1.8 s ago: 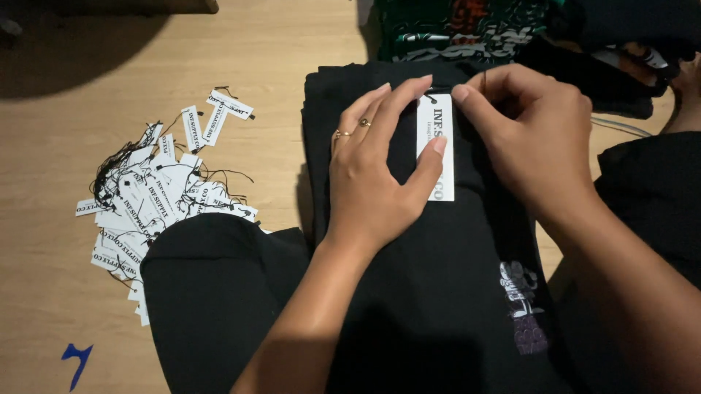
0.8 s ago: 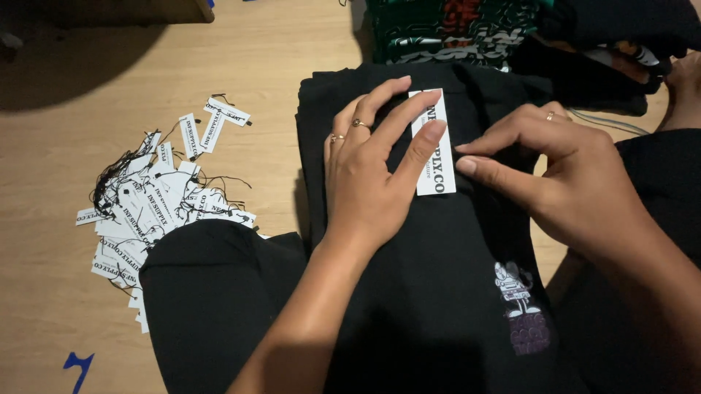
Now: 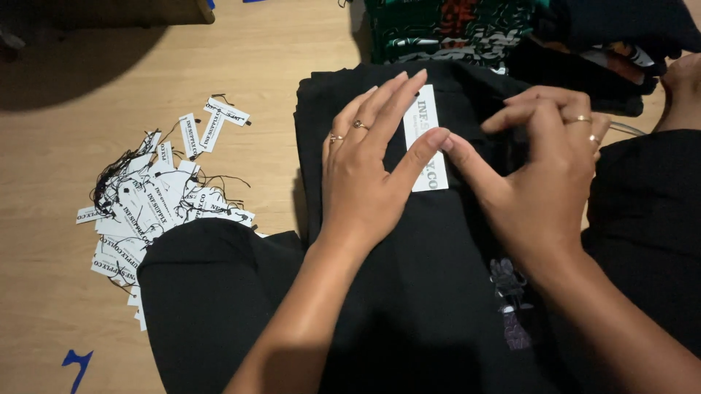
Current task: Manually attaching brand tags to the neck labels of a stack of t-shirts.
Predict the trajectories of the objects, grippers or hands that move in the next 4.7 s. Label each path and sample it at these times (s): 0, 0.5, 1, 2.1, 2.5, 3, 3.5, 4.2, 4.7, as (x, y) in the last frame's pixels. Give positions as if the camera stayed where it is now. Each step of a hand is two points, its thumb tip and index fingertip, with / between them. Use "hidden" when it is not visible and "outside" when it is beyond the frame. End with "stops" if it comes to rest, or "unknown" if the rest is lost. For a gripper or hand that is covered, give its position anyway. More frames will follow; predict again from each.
black t-shirt with cartoon logo: (429, 250) (422, 239) (420, 245) (428, 258) (427, 257) (433, 284) stops
white brand tag: (424, 138) (417, 132) (417, 132) (417, 132) (417, 132) (417, 132) (417, 132) (417, 132) (426, 120)
left hand: (437, 135)/(423, 78) (356, 114)/(359, 74) (333, 155)/(322, 122) (386, 198)/(348, 145) (339, 217)/(308, 208) (347, 203)/(311, 158) (387, 210)/(343, 162) (414, 225)/(374, 162) (439, 185)/(445, 136)
right hand: (445, 135)/(495, 128) (464, 98)/(465, 51) (513, 144)/(527, 105) (481, 198)/(502, 147) (505, 212)/(527, 194) (526, 206)/(542, 157) (477, 216)/(492, 163) (460, 226)/(473, 160) (464, 203)/(457, 126)

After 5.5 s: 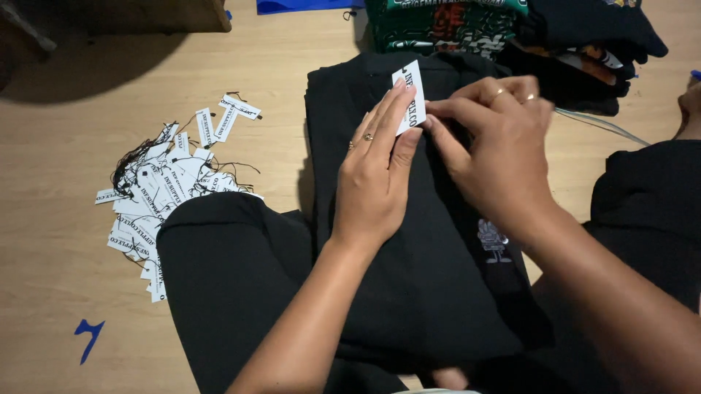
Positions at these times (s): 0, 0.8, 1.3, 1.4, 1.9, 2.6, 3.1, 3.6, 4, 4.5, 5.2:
white brand tag: (410, 96) (413, 99) (415, 110) stops
left hand: (415, 134)/(411, 91) (413, 135)/(416, 96) (417, 137)/(424, 111) (415, 139)/(425, 114) (363, 187)/(332, 146) (376, 157)/(349, 123) (355, 135)/(332, 97) (335, 183)/(317, 177) (320, 174)/(325, 204) (324, 167)/(328, 183) (336, 172)/(309, 148)
right hand: (427, 120)/(428, 110) (421, 136)/(422, 106) (447, 135)/(480, 82) (454, 133)/(471, 81) (485, 178)/(490, 137) (474, 157)/(476, 117) (467, 133)/(480, 96) (507, 180)/(502, 161) (492, 163)/(509, 166) (505, 164)/(520, 167) (512, 154)/(513, 182)

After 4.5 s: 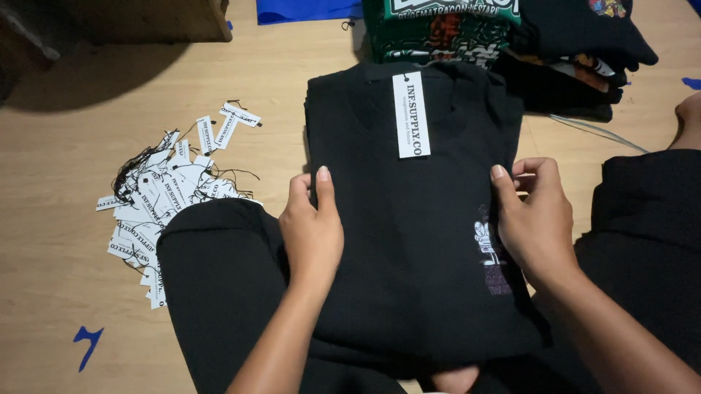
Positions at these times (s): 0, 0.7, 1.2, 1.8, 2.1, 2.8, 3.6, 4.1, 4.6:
black t-shirt with cartoon logo: (418, 214) (421, 217) (418, 214) (421, 208) (419, 200) (440, 179) (413, 178) (461, 175) (621, 185)
white brand tag: (411, 115) (413, 116) (412, 114) (414, 114) (414, 115) (436, 112) (400, 106) (447, 107) (598, 133)
left hand: (321, 173)/(325, 189) (333, 178)/(306, 155) (341, 182)/(345, 149) (341, 182)/(346, 150) (342, 181)/(342, 148) (363, 167)/(358, 126) (328, 153)/(321, 117) (379, 158)/(363, 112) (554, 173)/(553, 118)
right hand: (498, 170)/(513, 173) (505, 161)/(506, 187) (481, 174)/(499, 151) (501, 169)/(498, 196) (489, 161)/(485, 177) (535, 145)/(535, 123) (504, 135)/(497, 128) (552, 153)/(546, 161) (688, 171)/(682, 188)

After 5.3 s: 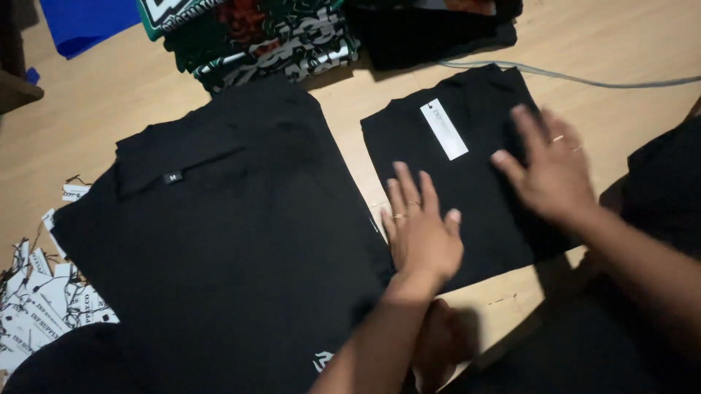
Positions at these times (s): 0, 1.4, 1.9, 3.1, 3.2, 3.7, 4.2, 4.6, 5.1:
black t-shirt with cartoon logo: (471, 181) (448, 198) stops
left hand: (454, 214)/(424, 174) (117, 337)/(96, 272) (105, 347)/(79, 271) (155, 286)/(177, 271) (156, 283)/(175, 271) (150, 300)/(148, 273) outside (97, 248)/(87, 240) (93, 258)/(84, 236)
right hand: (498, 156)/(519, 110) (149, 287)/(129, 216) (116, 277)/(103, 207) (104, 271)/(81, 210) (102, 274)/(82, 212) (104, 271)/(79, 212) (106, 271)/(69, 221) (117, 256)/(107, 229) (121, 259)/(117, 253)

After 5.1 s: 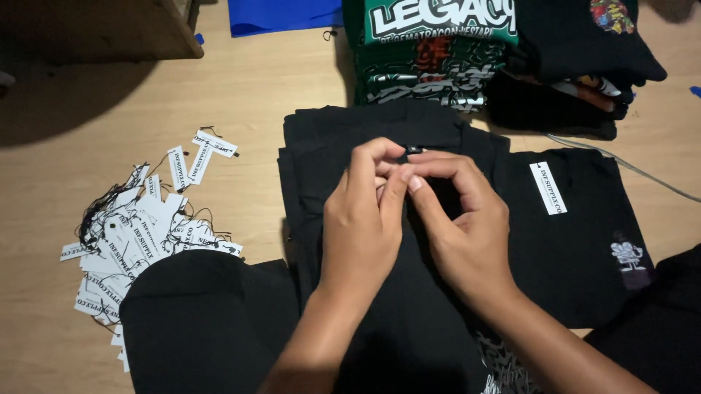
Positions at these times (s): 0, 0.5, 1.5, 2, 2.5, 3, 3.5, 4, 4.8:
pile of white stringed tags: (142, 235) (142, 235) (142, 235) (153, 213) (215, 198) stops
small safety pin: hidden hidden hidden hidden hidden hidden hidden (239, 162) (376, 195)
left hand: (403, 170)/(398, 154) (278, 180)/(279, 169) (250, 203)/(213, 202) (220, 230)/(199, 252) (290, 222)/(240, 205) (254, 222)/(236, 224) (245, 192)/(246, 197) (228, 165)/(233, 162) (365, 198)/(356, 209)
right hand: (415, 178)/(409, 174) (405, 185)/(397, 167) (405, 181)/(397, 165) (405, 183)/(395, 165) (406, 183)/(396, 165) (405, 183)/(397, 166) (406, 182)/(396, 167) (404, 183)/(394, 168) (384, 197)/(388, 190)

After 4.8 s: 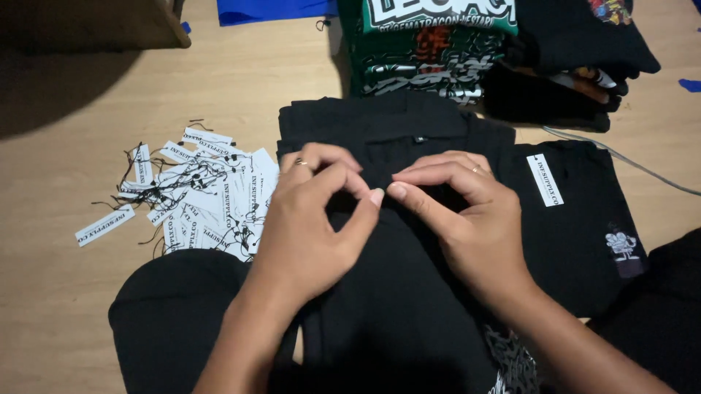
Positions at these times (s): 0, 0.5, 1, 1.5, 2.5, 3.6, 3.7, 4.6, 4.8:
small safety pin: (386, 190) (406, 165) (400, 142) hidden hidden hidden hidden hidden hidden
left hand: (375, 193)/(365, 205) (405, 170)/(404, 165) (386, 146)/(393, 144) (395, 131)/(401, 134) (399, 131)/(405, 132) (414, 131)/(418, 126) (416, 130)/(416, 127) (410, 125)/(410, 126) (407, 121)/(408, 124)
right hand: (393, 192)/(397, 185) (418, 169)/(411, 166) (419, 137)/(418, 126) (430, 143)/(420, 124) (426, 137)/(423, 129) (430, 135)/(427, 129) (432, 134)/(426, 127) (426, 127)/(425, 123) (422, 124)/(428, 120)

